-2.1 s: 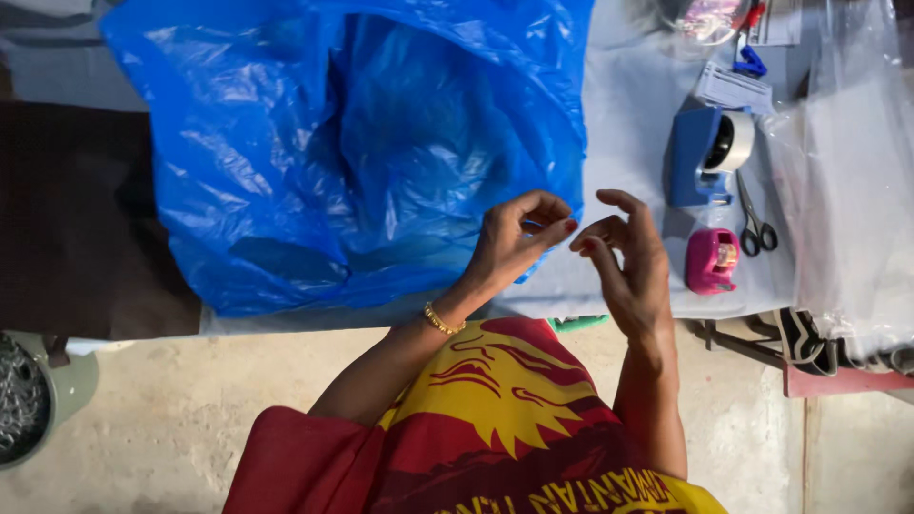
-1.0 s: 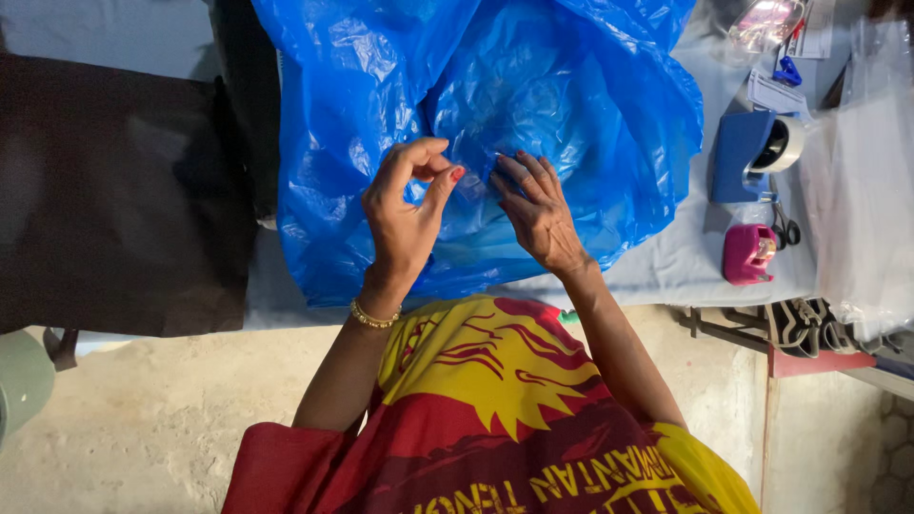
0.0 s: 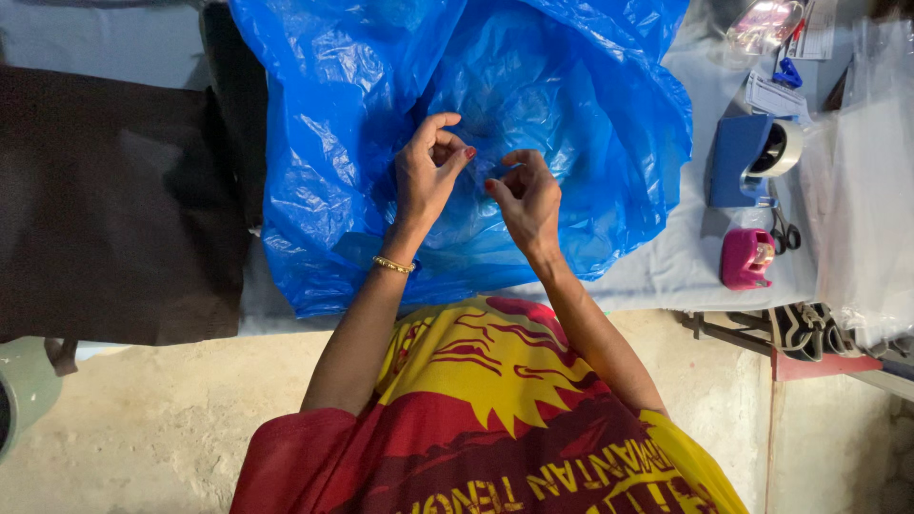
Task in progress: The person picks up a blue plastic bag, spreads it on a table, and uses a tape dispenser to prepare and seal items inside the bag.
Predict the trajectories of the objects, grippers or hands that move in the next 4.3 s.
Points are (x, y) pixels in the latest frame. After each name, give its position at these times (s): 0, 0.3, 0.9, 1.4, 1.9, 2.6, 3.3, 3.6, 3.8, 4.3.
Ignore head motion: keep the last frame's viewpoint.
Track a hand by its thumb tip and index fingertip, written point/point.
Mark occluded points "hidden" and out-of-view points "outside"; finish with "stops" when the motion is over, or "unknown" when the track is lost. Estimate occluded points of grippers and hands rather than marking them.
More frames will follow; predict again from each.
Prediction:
blue plastic bag: (464, 150) (464, 150) (464, 150) (464, 150) (464, 150) (458, 162) (465, 166) (467, 163) (471, 162) (436, 128)
left hand: (475, 149)/(459, 119) (466, 149)/(450, 117) (467, 152)/(452, 119) (469, 161)/(465, 128) (457, 151)/(424, 108) (448, 127)/(443, 100) (446, 145)/(443, 118) (456, 163)/(455, 132) (530, 231)/(524, 166) (534, 190)/(520, 130)
right hand: (490, 183)/(507, 163) (483, 182)/(503, 165) (480, 179)/(500, 162) (478, 176)/(508, 160) (515, 164)/(524, 125) (518, 158)/(520, 109) (462, 164)/(460, 113) (513, 153)/(519, 105) (614, 176)/(700, 165) (424, 251)/(398, 166)

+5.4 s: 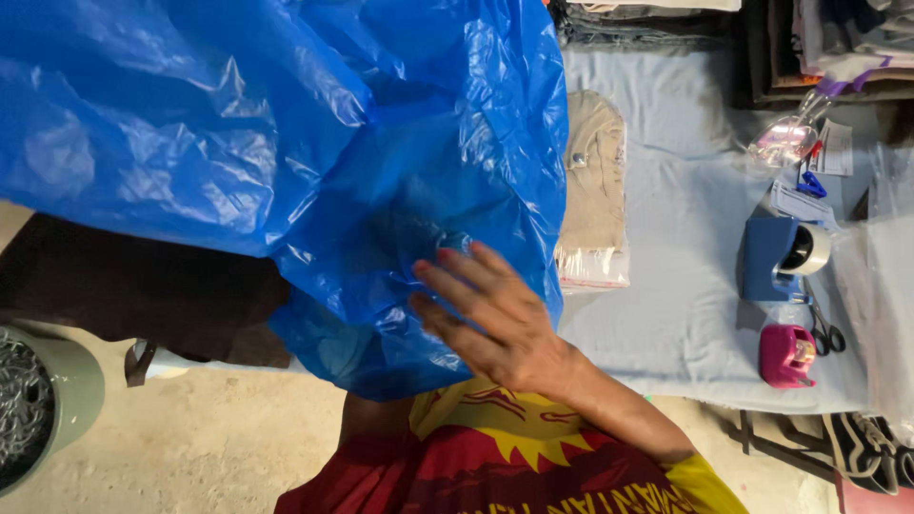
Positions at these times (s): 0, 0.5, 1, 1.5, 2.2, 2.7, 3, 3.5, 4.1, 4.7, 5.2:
blue plastic bag: (343, 164) (358, 168) (372, 177) (383, 175) (381, 180) (435, 174) (396, 150) (435, 113) (467, 137) (495, 145) (488, 160)
left hand: (435, 213)/(438, 189) (435, 218)/(439, 193) (426, 214)/(430, 189) (422, 216)/(426, 191) (388, 199)/(393, 169) (397, 229)/(389, 204) (478, 184)/(467, 146) (488, 292)/(486, 255) (541, 67)/outside (499, 123)/(492, 124) (505, 106)/(486, 126)
right hand: (420, 324)/(398, 282) (452, 232)/(448, 195) (532, 148)/(559, 122) (440, 214)/(451, 150) (527, 137)/(536, 152) (591, 131)/(584, 157) (558, 161)/(578, 145) (565, 227)/(550, 203) (646, 236)/(638, 217) (647, 197)/(647, 182) (649, 189)/(642, 179)

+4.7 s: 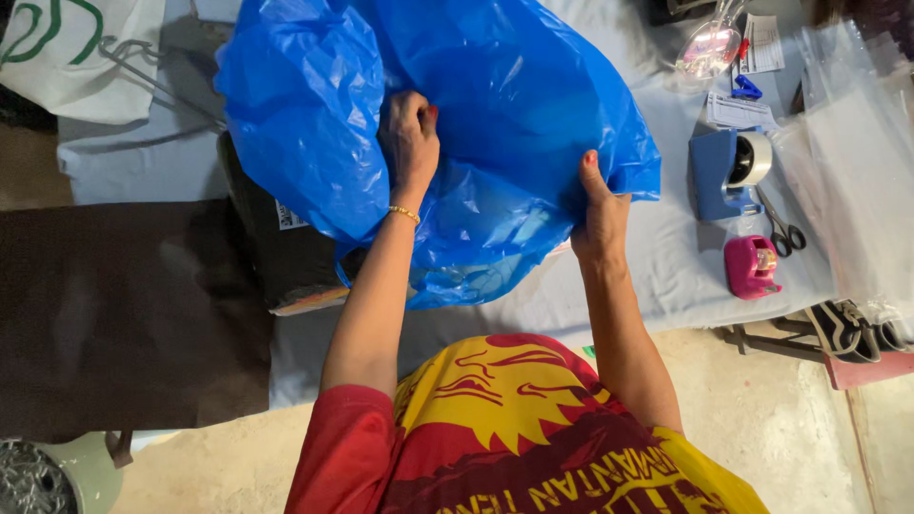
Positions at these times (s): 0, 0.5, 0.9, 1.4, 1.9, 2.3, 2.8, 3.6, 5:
blue plastic bag: (428, 136) (421, 157) (422, 157) (419, 160) (432, 161) (434, 160) (429, 157) (434, 156) (467, 138)
left hand: (430, 108)/(423, 112) (419, 98)/(408, 121) (411, 109)/(402, 132) (399, 118)/(391, 141) (421, 121)/(410, 142) (441, 125)/(424, 139) (491, 164)/(492, 126) (506, 186)/(480, 132) (695, 230)/(696, 216)
right hand: (595, 154)/(595, 136) (596, 144)/(589, 133) (604, 143)/(602, 125) (596, 129)/(602, 115) (601, 133)/(605, 118) (595, 224)/(600, 212) (493, 191)/(509, 134) (506, 219)/(522, 167) (723, 209)/(724, 212)

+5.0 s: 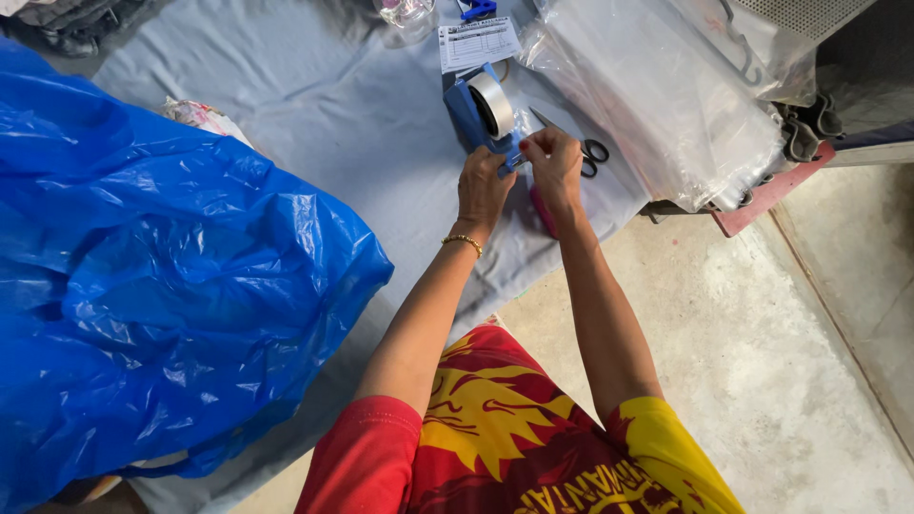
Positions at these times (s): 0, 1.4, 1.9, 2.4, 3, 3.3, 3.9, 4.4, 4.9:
strip of clear tape: hidden (529, 164) (532, 169) (531, 170) (521, 173) (523, 169) (528, 165) (575, 167) (364, 290)
left hand: (513, 175)/(506, 160) (510, 171)/(502, 155) (509, 171)/(501, 156) (508, 177)/(501, 161) (505, 180)/(500, 161) (505, 181)/(501, 161) (504, 178)/(500, 161) (479, 176)/(477, 166) (327, 311)/(363, 264)
right hand: (524, 143)/(528, 144) (534, 194)/(549, 170) (534, 205)/(546, 154) (538, 188)/(555, 162) (524, 182)/(529, 148) (532, 174)/(531, 163) (541, 168)/(538, 172) (563, 194)/(584, 146) (371, 304)/(361, 269)

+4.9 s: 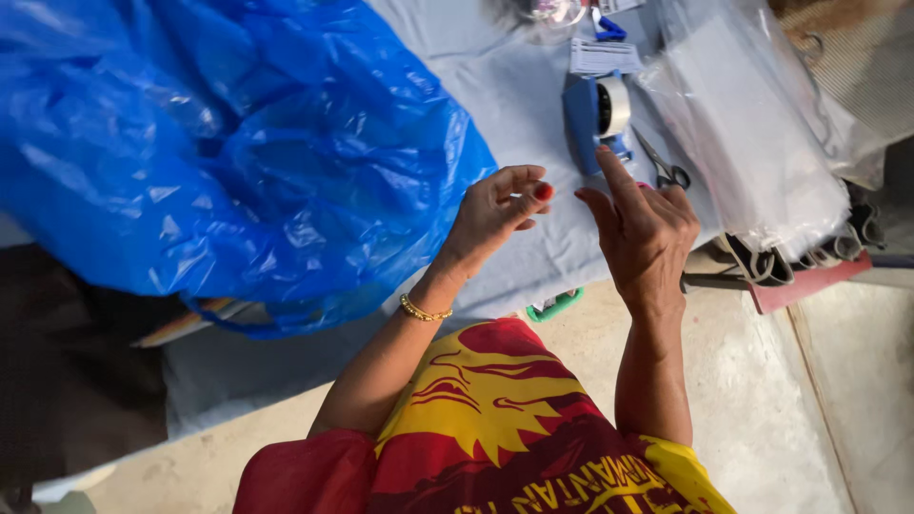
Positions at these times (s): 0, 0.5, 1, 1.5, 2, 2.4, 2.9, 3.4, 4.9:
strip of clear tape: (588, 173) (452, 202) (345, 142) (335, 108) (338, 98) (349, 109) (350, 114) (351, 117) hidden
left hand: (537, 187)/(543, 178) (395, 221)/(381, 194) (312, 126)/(291, 99) (313, 93)/(283, 50) (316, 87)/(282, 37) (331, 93)/(299, 44) (332, 97)/(300, 47) (331, 102)/(302, 52) (323, 117)/(285, 66)
right hand: (579, 191)/(607, 148) (462, 212)/(468, 177) (390, 137)/(395, 129) (373, 106)/(384, 109) (379, 101)/(388, 107) (382, 110)/(390, 111) (386, 117)/(388, 118) (389, 120)/(389, 123) (332, 177)/(330, 115)

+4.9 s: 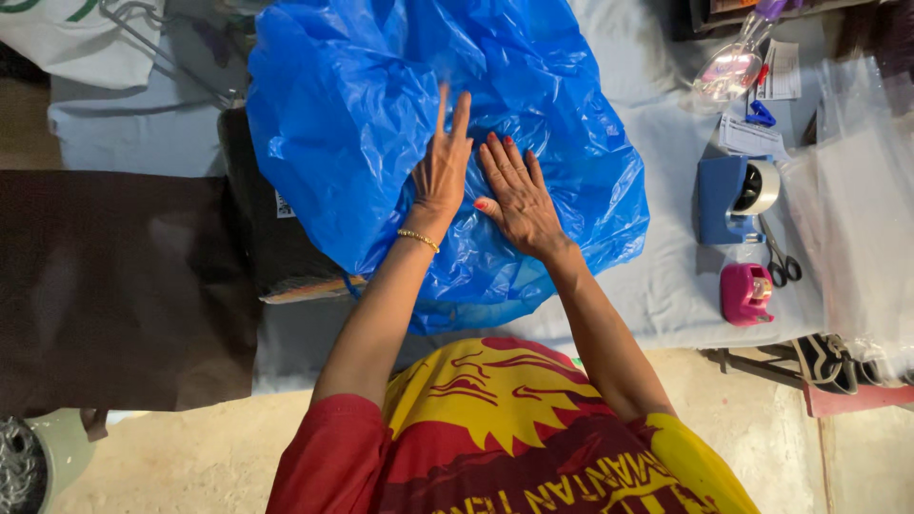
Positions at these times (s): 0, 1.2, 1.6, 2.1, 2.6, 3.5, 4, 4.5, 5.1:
blue plastic bag: (443, 157) (443, 157) (443, 157) (448, 150) (364, 124) (261, 144) (379, 100) stops
stack of plastic-wrapped folded clothes with beige top: hidden hidden hidden hidden (511, 197) (492, 172) (515, 261) (555, 277) (655, 269)
left hand: (470, 138)/(462, 86) (460, 163)/(435, 138) (515, 196)/(500, 141) (514, 219)/(488, 160) (450, 217)/(446, 190) (475, 324)/(437, 287) (475, 237)/(464, 223) (477, 235)/(464, 223) (573, 333)/(565, 284)
right hand: (472, 200)/(484, 141) (513, 219)/(536, 164) (521, 199)/(546, 151) (619, 224)/(667, 210) (477, 296)/(474, 251) (574, 136)/(547, 148) (570, 141)/(546, 160) (638, 200)/(600, 212) (608, 230)/(589, 235)

